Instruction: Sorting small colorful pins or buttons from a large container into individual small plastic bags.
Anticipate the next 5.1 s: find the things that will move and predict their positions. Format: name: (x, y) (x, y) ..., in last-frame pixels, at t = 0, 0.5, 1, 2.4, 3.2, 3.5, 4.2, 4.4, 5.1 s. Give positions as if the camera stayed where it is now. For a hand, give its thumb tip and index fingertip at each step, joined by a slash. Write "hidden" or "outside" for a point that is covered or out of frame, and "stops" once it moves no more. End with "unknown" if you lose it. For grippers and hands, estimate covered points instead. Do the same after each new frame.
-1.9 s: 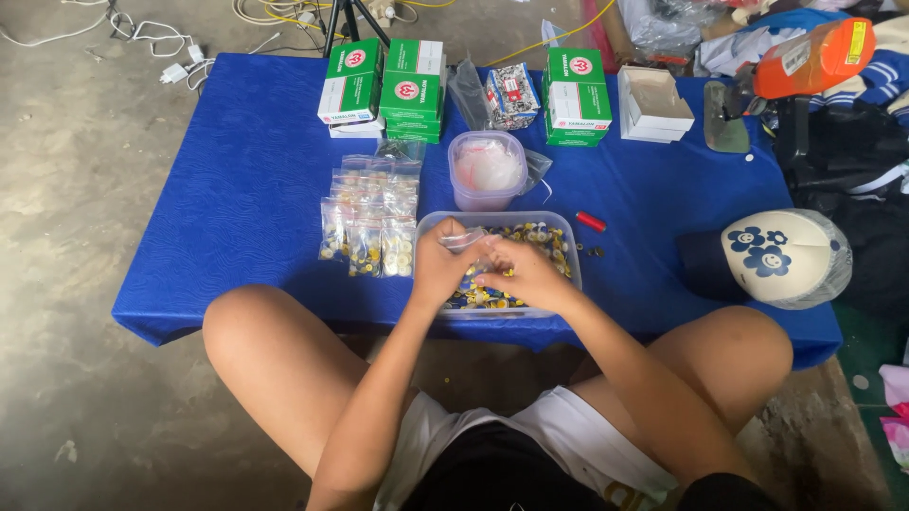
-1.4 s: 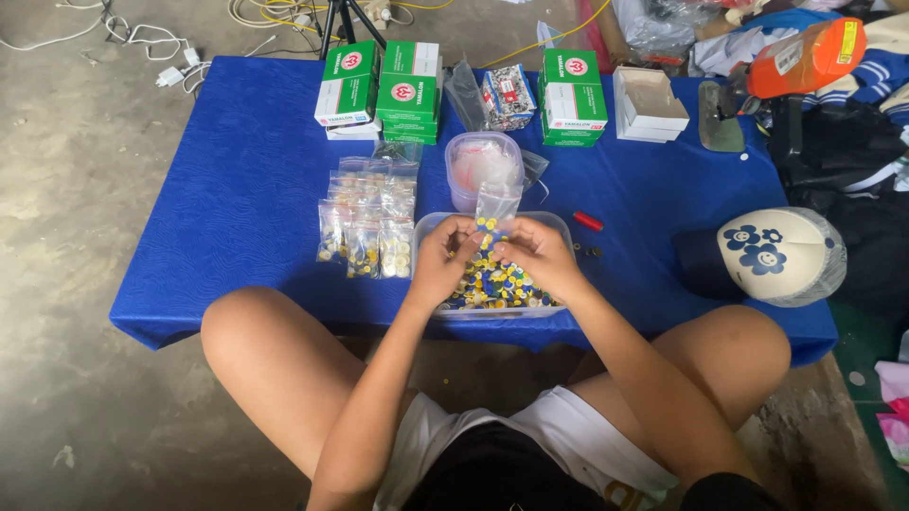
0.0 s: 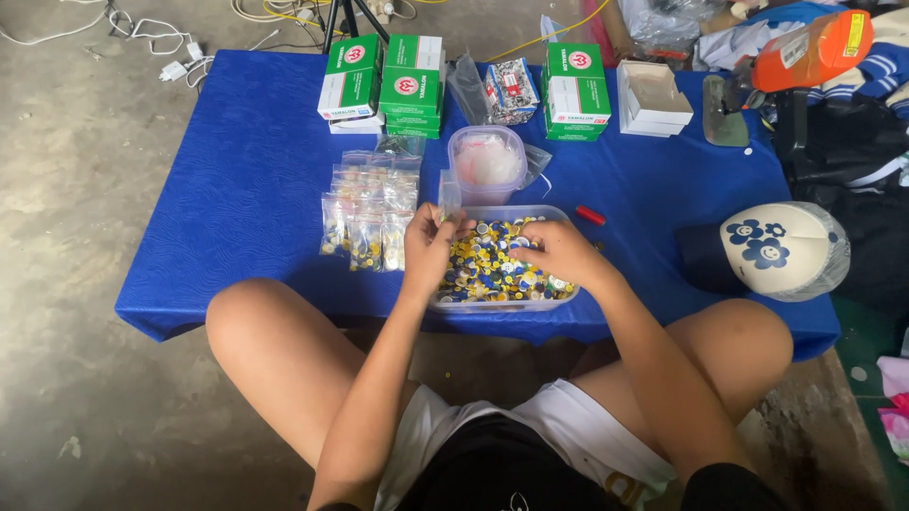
small clear zip bag of buttons: (449, 200) (453, 207) (448, 211) (459, 218) (502, 248) (503, 246) (476, 244) (497, 218) (434, 198)
handful of colorful buttons: hidden hidden (503, 246) (532, 222) hidden hidden hidden hidden hidden
left hand: (456, 218)/(451, 228) (459, 220)/(442, 215) (471, 209)/(448, 201) (472, 210)/(461, 197) (525, 262)/(509, 239) (525, 262)/(510, 233) (494, 233)/(473, 232) (498, 235)/(486, 221) (443, 218)/(438, 211)
right hand: (517, 252)/(527, 252) (515, 236)/(532, 252) (494, 252)/(495, 239) (534, 213)/(517, 206) (517, 218)/(503, 217) (521, 218)/(506, 218) (489, 277)/(484, 264) (491, 251)/(492, 223) (479, 259)/(459, 255)

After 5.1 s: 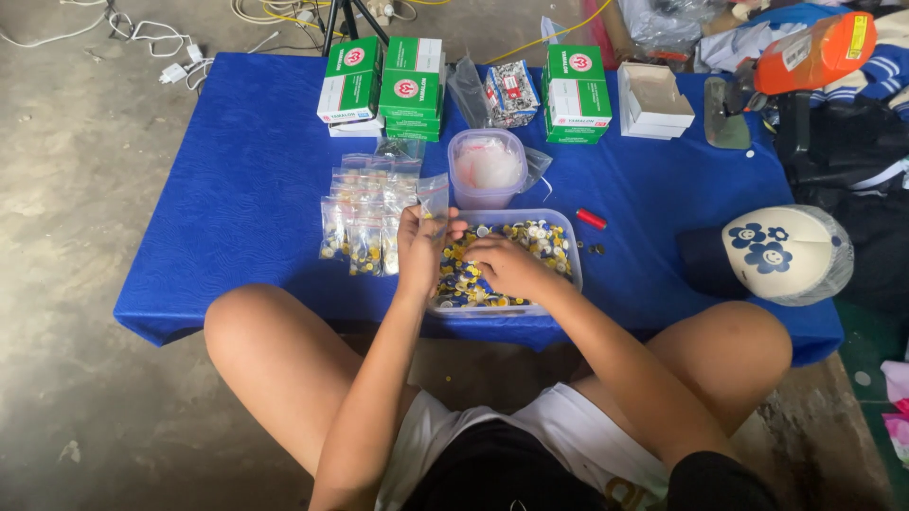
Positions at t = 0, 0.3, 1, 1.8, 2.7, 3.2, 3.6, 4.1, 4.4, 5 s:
small clear zip bag of buttons: (433, 200) (432, 197) (430, 198) (437, 199) (459, 217) (458, 219) (467, 217) (469, 220) (463, 231) (469, 240)
left hand: (442, 221)/(437, 213) (444, 213)/(429, 204) (442, 209)/(426, 193) (447, 204)/(437, 192) (460, 210)/(469, 201) (452, 210)/(469, 212) (478, 237)/(459, 183) (474, 225)/(437, 185) (462, 216)/(450, 199) (448, 219)/(475, 207)
right hand: (478, 261)/(459, 257) (489, 261)/(475, 259) (455, 265)/(450, 253) (518, 229)/(513, 217) (513, 221)/(504, 234) (514, 220)/(515, 242) (499, 238)/(496, 246) (494, 249)/(488, 249) (488, 254)/(482, 257) (490, 264)/(489, 265)

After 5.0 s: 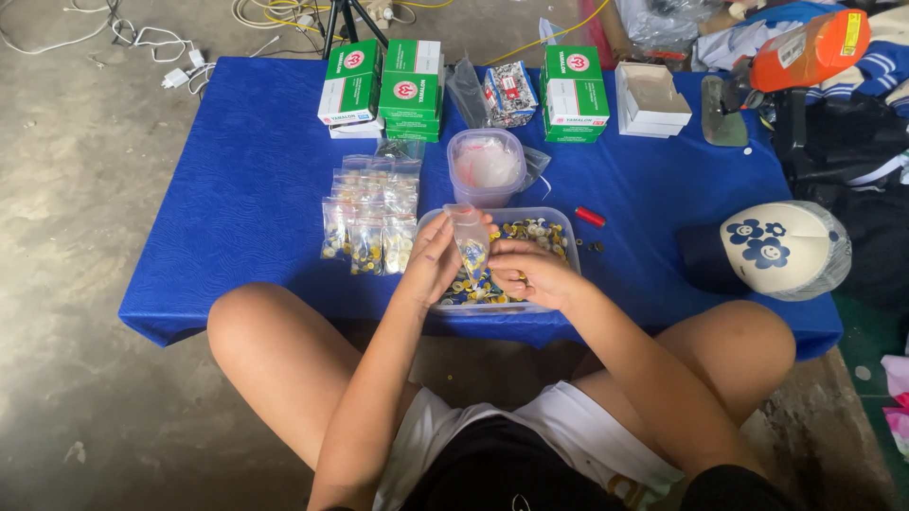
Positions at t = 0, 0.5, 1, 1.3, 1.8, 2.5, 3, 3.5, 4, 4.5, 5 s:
small clear zip bag of buttons: (470, 240) (464, 224) (497, 238) (509, 245) (512, 245) (511, 244) (476, 245) (496, 213) (461, 209) (429, 200) (440, 197)
handful of colorful buttons: hidden (533, 250) (548, 212) (546, 208) (537, 210) hidden hidden hidden hidden hidden hidden
left hand: (450, 220)/(476, 208) (454, 211)/(469, 202) (513, 244)/(503, 220) (519, 257)/(511, 231) (522, 257)/(514, 233) (520, 253)/(512, 236) (490, 231)/(463, 243) (498, 237)/(487, 225) (466, 217)/(465, 215) (439, 212)/(433, 208) (446, 201)/(452, 193)
right hand: (491, 264)/(490, 265) (513, 224)/(501, 227) (556, 179)/(538, 187) (565, 174)/(537, 184) (550, 192)/(519, 200) (545, 198)/(511, 204) (482, 283)/(479, 248) (492, 244)/(491, 217) (486, 246)/(482, 226) (468, 273)/(451, 267) (500, 234)/(488, 225)

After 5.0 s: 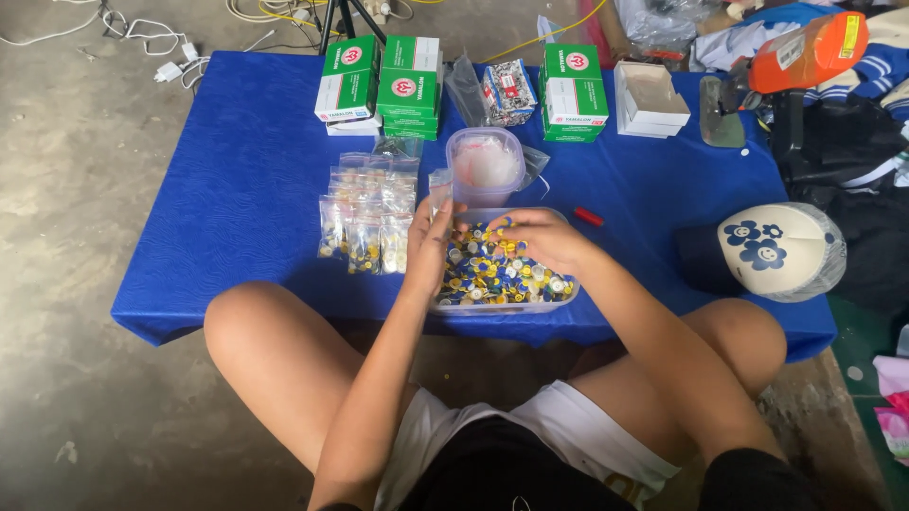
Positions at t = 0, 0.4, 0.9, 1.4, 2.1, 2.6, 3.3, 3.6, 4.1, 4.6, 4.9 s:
small clear zip bag of buttons: (440, 196) (452, 213) (439, 214) (456, 214) (507, 253) (506, 252) (507, 247) (486, 238) (485, 233) (492, 230) (498, 226)
handful of colorful buttons: (508, 236) (513, 252) (516, 244) (524, 236) (544, 221) (536, 222) hidden hidden hidden hidden hidden
left hand: (446, 200)/(452, 192) (444, 201)/(463, 195) (424, 200)/(456, 189) (461, 208)/(463, 195) (522, 270)/(508, 239) (525, 267)/(506, 242) (523, 264)/(506, 239) (508, 240)/(476, 238) (505, 240)/(481, 227) (504, 244)/(478, 245) (491, 225)/(489, 222)
right hand: (500, 233)/(488, 224) (501, 238)/(487, 232) (508, 223)/(497, 227) (518, 216)/(509, 217) (555, 184)/(543, 207) (553, 195)/(536, 217) (557, 198)/(513, 211) (521, 209)/(508, 204) (480, 271)/(480, 260) (485, 258)/(487, 251) (492, 254)/(492, 243)

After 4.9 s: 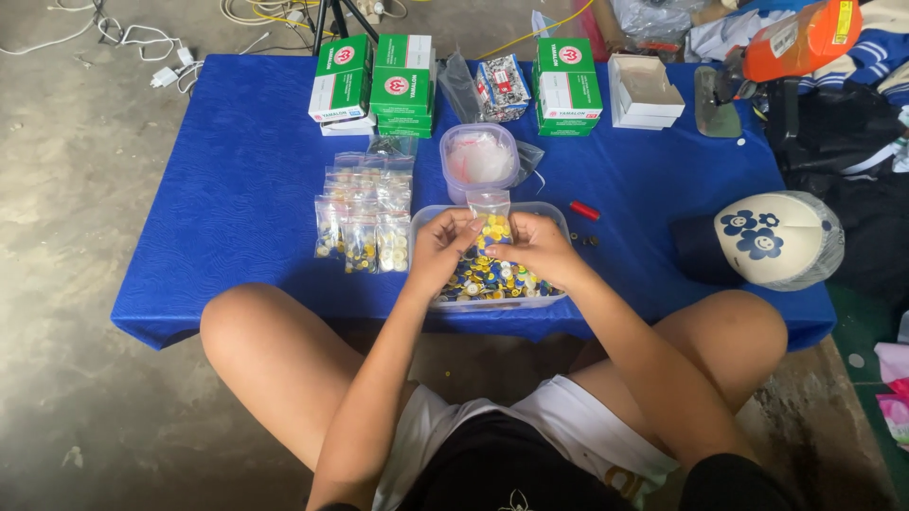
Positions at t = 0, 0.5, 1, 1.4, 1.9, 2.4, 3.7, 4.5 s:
small clear zip bag of buttons: (490, 221) (482, 243) (482, 250) (486, 242) (480, 251) (479, 249) (324, 248) (342, 245)
left hand: (483, 221)/(481, 218) (460, 222)/(460, 231) (462, 240)/(469, 245) (474, 229)/(478, 223) (471, 241)/(469, 271) (476, 243)/(478, 255) (311, 230)/(317, 232) (386, 277)/(359, 253)
right hand: (485, 250)/(485, 239) (492, 239)/(487, 247) (486, 246)/(484, 256) (484, 257)/(486, 255) (484, 262)/(491, 269) (485, 265)/(482, 267) (483, 252)/(478, 242) (554, 240)/(565, 250)

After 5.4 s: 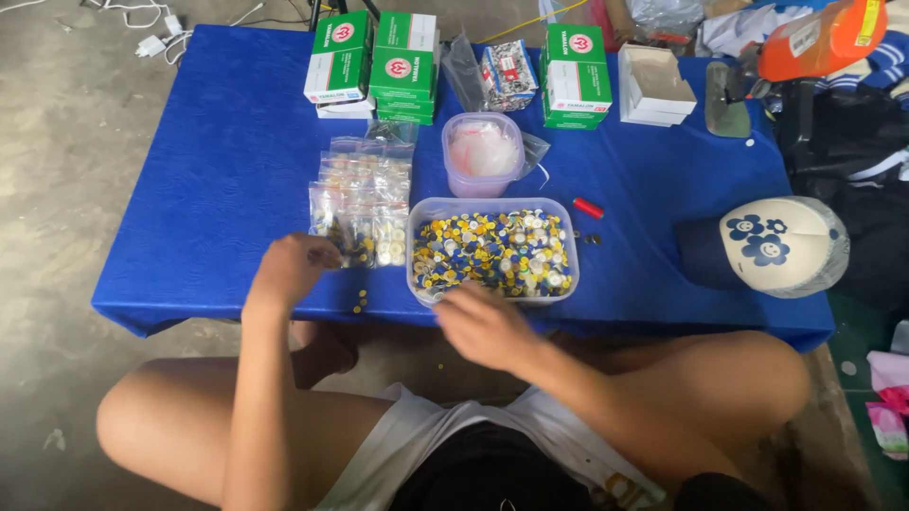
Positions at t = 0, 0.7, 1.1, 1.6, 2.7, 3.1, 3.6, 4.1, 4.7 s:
small clear zip bag of buttons: (332, 230) (321, 224) (321, 233) (322, 229) (313, 235) stops
left hand: (329, 259)/(340, 261) (319, 204)/(329, 201) (328, 265)/(320, 227) (308, 219)/(320, 203) (483, 276)/(485, 238) (471, 243)/(477, 237) (458, 258)/(475, 236) (474, 232)/(489, 229) (464, 237)/(473, 240)
right hand: (441, 315)/(435, 314) (363, 315)/(355, 310) (362, 316)/(361, 319) (428, 257)/(404, 256) (483, 273)/(493, 232) (499, 243)/(488, 230) (496, 274)/(489, 231) (515, 231)/(496, 217) (530, 227)/(518, 221)

